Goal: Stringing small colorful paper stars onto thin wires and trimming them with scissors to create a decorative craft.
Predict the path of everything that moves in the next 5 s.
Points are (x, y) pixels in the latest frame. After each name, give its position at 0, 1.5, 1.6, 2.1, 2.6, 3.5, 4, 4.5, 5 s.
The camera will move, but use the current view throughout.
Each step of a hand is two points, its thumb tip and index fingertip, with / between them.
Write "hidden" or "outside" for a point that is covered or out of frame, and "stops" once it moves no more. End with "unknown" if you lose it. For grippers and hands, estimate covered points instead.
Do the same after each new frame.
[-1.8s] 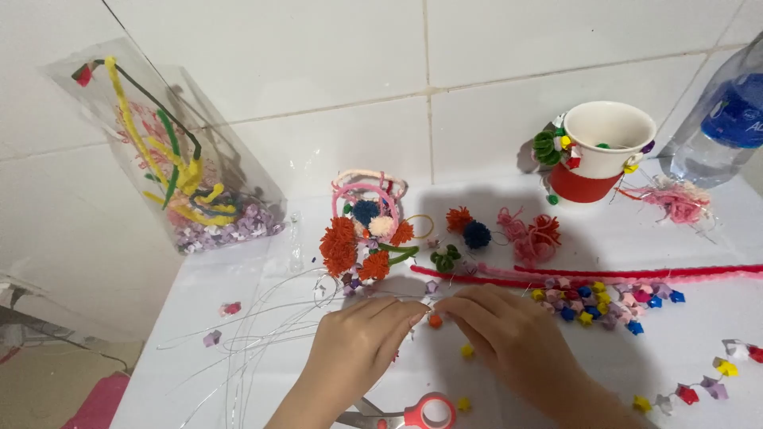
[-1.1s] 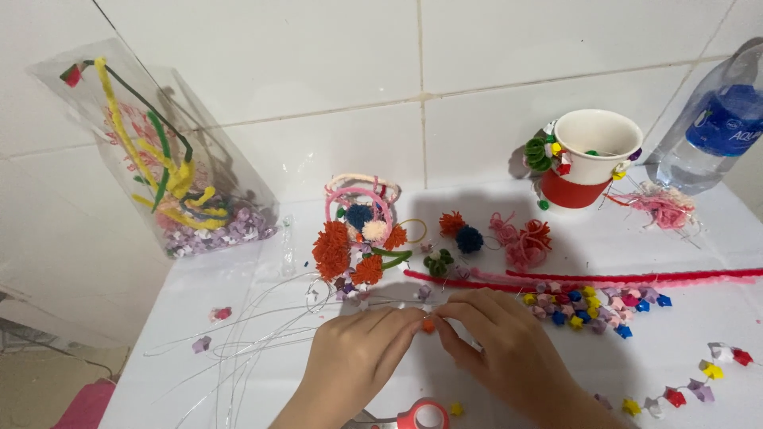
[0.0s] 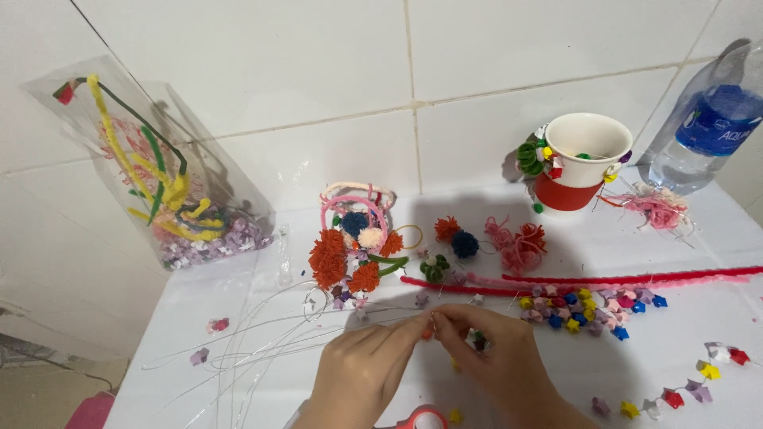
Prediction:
left hand: (404, 335)/(424, 322) (371, 341)/(417, 320) (368, 341)/(417, 315) (405, 327)/(414, 331) (414, 329)/(421, 323) (404, 338)/(421, 336) (406, 338)/(420, 331) (411, 336)/(426, 330) (429, 354)/(433, 326)
right hand: (438, 324)/(428, 318) (450, 335)/(433, 319) (444, 332)/(433, 321) (438, 332)/(440, 321) (435, 329)/(430, 320) (439, 340)/(435, 347) (442, 346)/(444, 353) (445, 332)/(446, 331) (442, 323)/(446, 318)

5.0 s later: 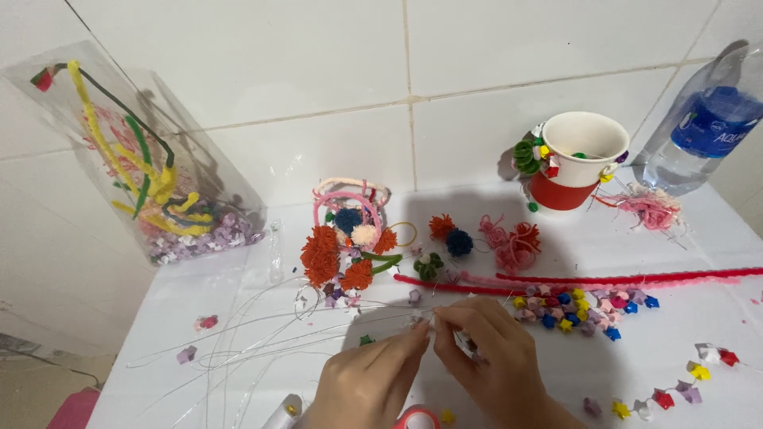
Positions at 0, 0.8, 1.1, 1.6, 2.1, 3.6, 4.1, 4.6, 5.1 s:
left hand: (421, 357)/(426, 328) (400, 331)/(405, 320) (394, 327)/(402, 321) (399, 334)/(405, 328) (402, 336)/(409, 328) (405, 395)/(408, 315) (376, 321)/(401, 313) (380, 325)/(405, 317) (405, 337)/(411, 322)
right hand: (435, 325)/(439, 321) (427, 332)/(420, 319) (427, 330)/(414, 315) (421, 343)/(413, 323) (422, 337)/(417, 329) (420, 325)/(416, 325) (427, 330)/(416, 330) (427, 322)/(413, 333) (421, 334)/(420, 338)

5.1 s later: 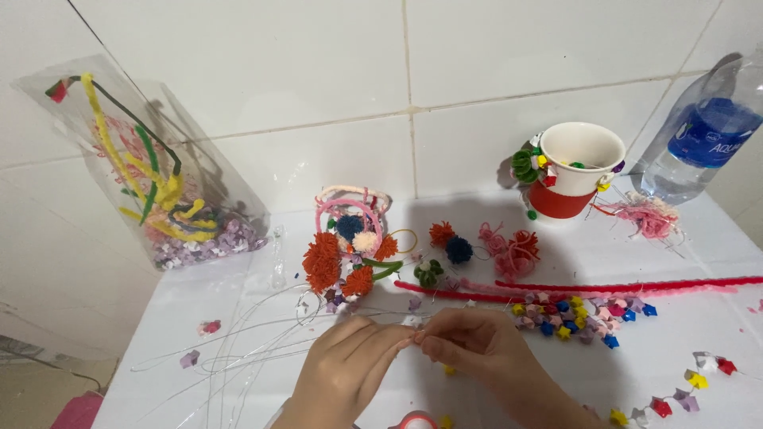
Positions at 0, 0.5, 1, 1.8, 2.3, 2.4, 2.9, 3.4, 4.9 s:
thin silver wire: (322, 315) (323, 315) (324, 315) (325, 314) (321, 315) (322, 317) (319, 315) (320, 311) (338, 310)
left hand: (403, 344)/(410, 330) (425, 362)/(421, 331) (416, 349)/(419, 328) (414, 346)/(418, 331) (411, 343)/(411, 329) (412, 345)/(414, 330) (401, 344)/(408, 327) (393, 336)/(409, 319) (452, 340)/(466, 327)
right hand: (420, 342)/(418, 346) (421, 341)/(421, 338) (423, 340)/(423, 330) (422, 339)/(424, 337) (419, 337)/(424, 334) (421, 337)/(421, 333) (435, 323)/(438, 325) (440, 317)/(431, 318) (474, 326)/(468, 299)

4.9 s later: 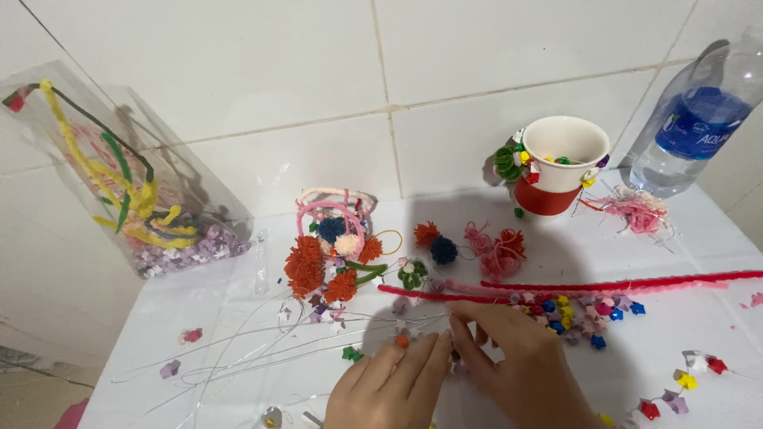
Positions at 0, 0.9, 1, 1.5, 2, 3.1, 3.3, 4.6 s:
thin silver wire: (312, 317) (301, 301) (290, 293) (265, 274) (290, 302) (299, 309) (326, 310) (303, 324)
left hand: (428, 346)/(443, 333) (224, 327)/(213, 327) (206, 319)/(200, 318) (145, 318)/(148, 284) (238, 320)/(253, 316) (238, 274)/(231, 255) (288, 278)/(289, 264) (398, 345)/(423, 325)
right hand: (455, 330)/(448, 302) (523, 281)/(515, 272) (524, 281)/(518, 270) (529, 284)/(525, 267) (507, 293)/(501, 282) (471, 306)/(459, 304) (469, 305)/(460, 302) (457, 348)/(445, 333)

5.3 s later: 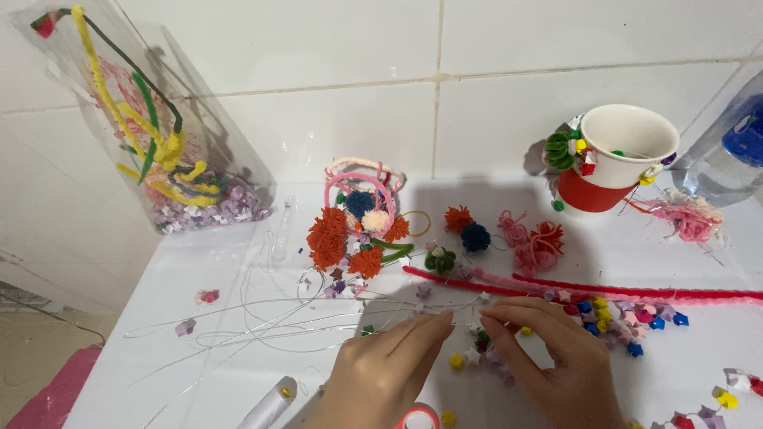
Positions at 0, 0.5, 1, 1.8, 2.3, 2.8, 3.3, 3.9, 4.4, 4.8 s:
thin silver wire: (312, 329) (301, 346) (306, 321) (301, 319) (297, 320) (309, 312) (305, 313) (294, 314) (290, 314) (290, 309)
left hand: (439, 338)/(445, 320) outside/(461, 321) (418, 349)/(460, 327) (431, 327)/(451, 320) (437, 324)/(444, 309) (453, 339)/(454, 321) (443, 335)/(448, 329) (415, 329)/(441, 327) (415, 334)/(448, 334) (425, 332)/(447, 333)
right hand: (490, 327)/(484, 310) (473, 333)/(466, 338) (476, 331)/(471, 339) (533, 286)/(504, 285) (483, 336)/(474, 294) (478, 336)/(466, 320) (484, 334)/(472, 326) (485, 334)/(480, 326) (479, 344)/(472, 336) (486, 346)/(474, 333)

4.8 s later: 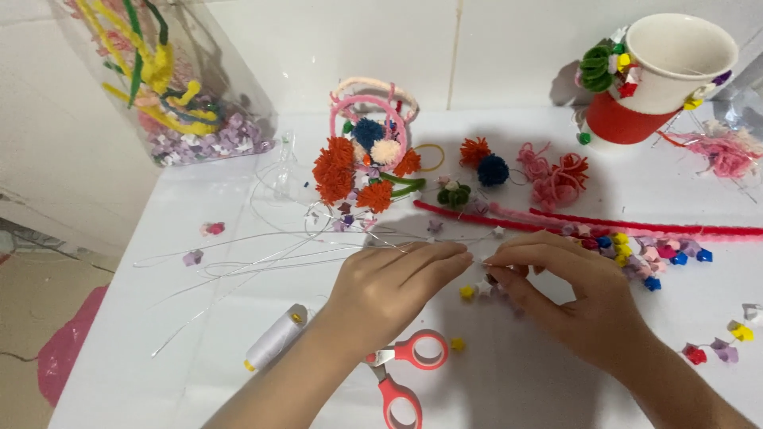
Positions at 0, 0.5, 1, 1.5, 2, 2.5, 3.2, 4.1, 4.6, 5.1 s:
thin silver wire: (298, 235) (314, 193) (354, 233) (283, 273) (323, 210) (292, 203) (269, 256) (226, 250) (226, 243) (219, 246)
scissors with coral-red handles: (383, 362) (383, 362) (383, 362) (383, 362) (383, 362) (383, 362) (383, 362) (391, 374) (431, 360) (425, 313)
left hand: (439, 259)/(463, 260) (482, 271)/(475, 268) (448, 258)/(448, 240) (441, 318)/(408, 304) (411, 251)/(404, 253) (435, 267)/(443, 247) (389, 237)/(401, 276) (351, 206)/(359, 254) (343, 193)/(357, 234) (316, 186)/(334, 223)
right hand: (501, 276)/(490, 263) (517, 256)/(512, 247) (501, 284)/(498, 268) (504, 285)/(500, 272) (522, 267)/(515, 261) (514, 267)/(507, 265) (461, 324)/(450, 317) (397, 399)/(413, 364) outside/(459, 373) (449, 360)/(482, 325)

